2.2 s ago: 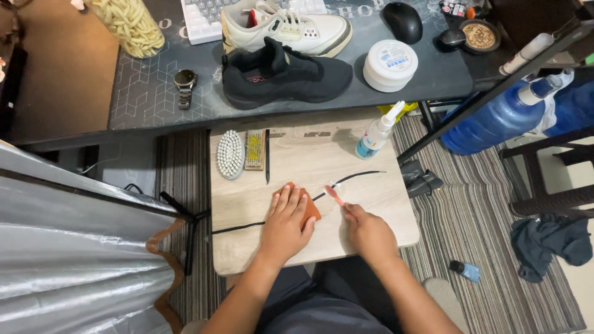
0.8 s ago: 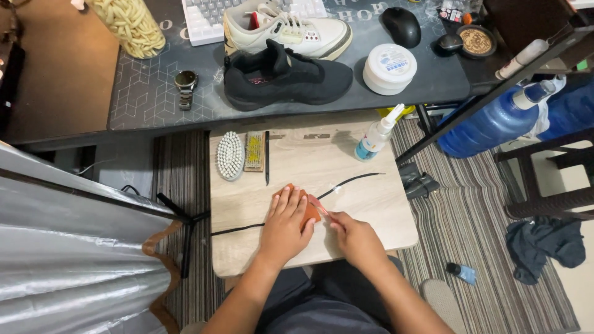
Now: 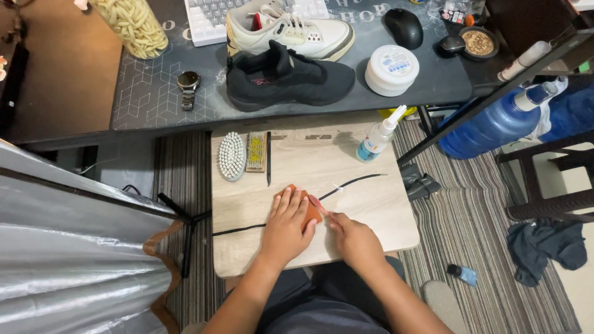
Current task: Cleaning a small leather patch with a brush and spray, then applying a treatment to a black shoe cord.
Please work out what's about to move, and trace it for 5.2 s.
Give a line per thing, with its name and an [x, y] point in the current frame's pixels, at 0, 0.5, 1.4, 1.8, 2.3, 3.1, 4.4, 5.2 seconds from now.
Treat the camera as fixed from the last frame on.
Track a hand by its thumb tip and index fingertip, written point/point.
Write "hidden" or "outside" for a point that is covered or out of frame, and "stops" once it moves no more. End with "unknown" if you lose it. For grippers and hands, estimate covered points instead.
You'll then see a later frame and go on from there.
red toothbrush: [327, 214] [345, 203] [331, 212] [338, 206] [330, 212] [328, 213] [342, 206] [328, 216]
right hand: [333, 224]/[332, 220] [350, 215]/[353, 211] [338, 223]/[337, 218] [346, 216]/[345, 210] [338, 223]/[336, 217] [336, 224]/[334, 218] [349, 218]/[347, 212] [334, 227]/[333, 222]

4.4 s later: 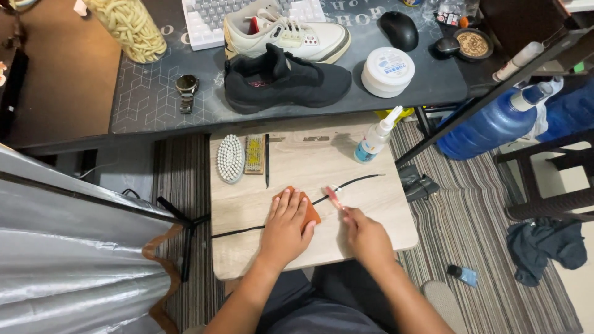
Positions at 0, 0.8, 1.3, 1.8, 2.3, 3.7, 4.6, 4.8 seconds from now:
red toothbrush: [341, 207] [327, 218] [344, 208] [339, 210] [356, 194] [362, 186] stops
spray bottle with blue label: [375, 138] [375, 138] [375, 138] [375, 138] [375, 138] [375, 138] [390, 191] [365, 252]
right hand: [347, 219]/[346, 213] [333, 229]/[332, 223] [350, 220]/[350, 213] [346, 223]/[346, 217] [368, 212]/[365, 195] [373, 189]/[373, 187] [385, 175]/[395, 150] [341, 226]/[338, 220]

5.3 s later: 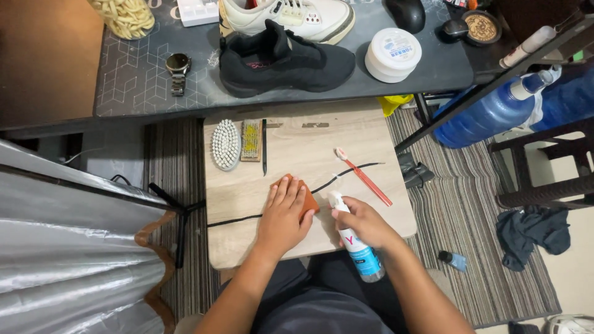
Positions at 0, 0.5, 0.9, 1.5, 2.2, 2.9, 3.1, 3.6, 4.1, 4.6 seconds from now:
red toothbrush: [363, 176] [363, 176] [363, 176] [363, 176] [363, 176] [356, 182] [357, 186] [342, 208] [350, 194] [333, 198]
spray bottle with blue label: [355, 241] [363, 236] [366, 233] [383, 121] stops
right hand: [334, 214]/[328, 210] [343, 206]/[338, 201] [347, 204]/[341, 198] [382, 107]/[394, 102] [387, 143]/[402, 133] [366, 194]/[370, 189] [365, 198]/[364, 188] [347, 218]/[344, 207] [357, 208]/[354, 198] [345, 217]/[337, 202]

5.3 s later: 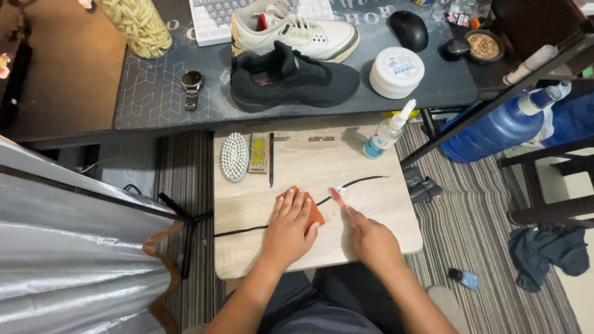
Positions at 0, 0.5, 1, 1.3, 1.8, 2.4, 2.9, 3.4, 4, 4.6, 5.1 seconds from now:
red toothbrush: [345, 207] [332, 217] [333, 214] [337, 211] [333, 214] [331, 213] [329, 217] [342, 209] [352, 204] [339, 213] [328, 217]
right hand: [354, 227]/[348, 208] [342, 229]/[337, 220] [343, 231]/[335, 212] [347, 231]/[338, 212] [346, 239]/[334, 215] [344, 238]/[332, 213] [345, 245]/[329, 217] [348, 230]/[338, 206] [359, 225]/[353, 203] [352, 233]/[339, 211] [344, 241]/[331, 217]

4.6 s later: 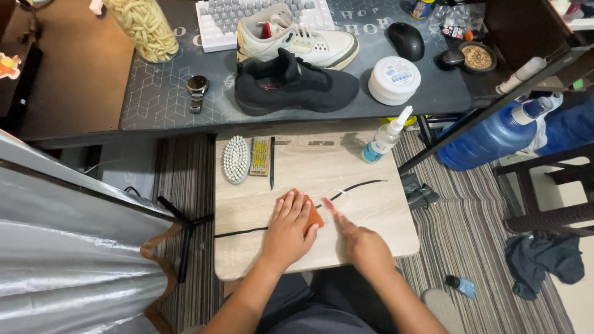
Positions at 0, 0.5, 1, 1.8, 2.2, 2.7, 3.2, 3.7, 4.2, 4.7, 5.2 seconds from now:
red toothbrush: [337, 215] [327, 219] [339, 212] [332, 215] [341, 212] [328, 221] [351, 206] [334, 216] [335, 214] [342, 213] [329, 220]
right hand: [349, 236]/[337, 214] [342, 244]/[329, 220] [346, 231]/[338, 214] [336, 233]/[330, 216] [349, 229]/[343, 213] [336, 238]/[328, 221] [358, 226]/[353, 207] [346, 239]/[335, 216] [338, 230]/[329, 202] [351, 236]/[344, 215] [343, 245]/[329, 219]

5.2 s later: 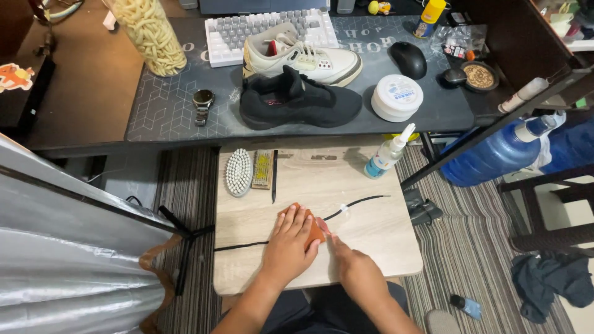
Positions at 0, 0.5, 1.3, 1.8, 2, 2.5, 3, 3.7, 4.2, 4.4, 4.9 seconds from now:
red toothbrush: [330, 236] [353, 225] [348, 224] [353, 222] [351, 222] [350, 224] [330, 232] [331, 230] [353, 222] [341, 227] [349, 228]
right hand: [345, 262]/[331, 234] [353, 240]/[344, 212] [345, 238]/[339, 212] [353, 234]/[347, 209] [350, 227]/[343, 206] [356, 245]/[348, 217] [341, 254]/[332, 233] [341, 252]/[333, 232] [355, 237]/[352, 225] [343, 245]/[335, 216] [352, 243]/[351, 230]

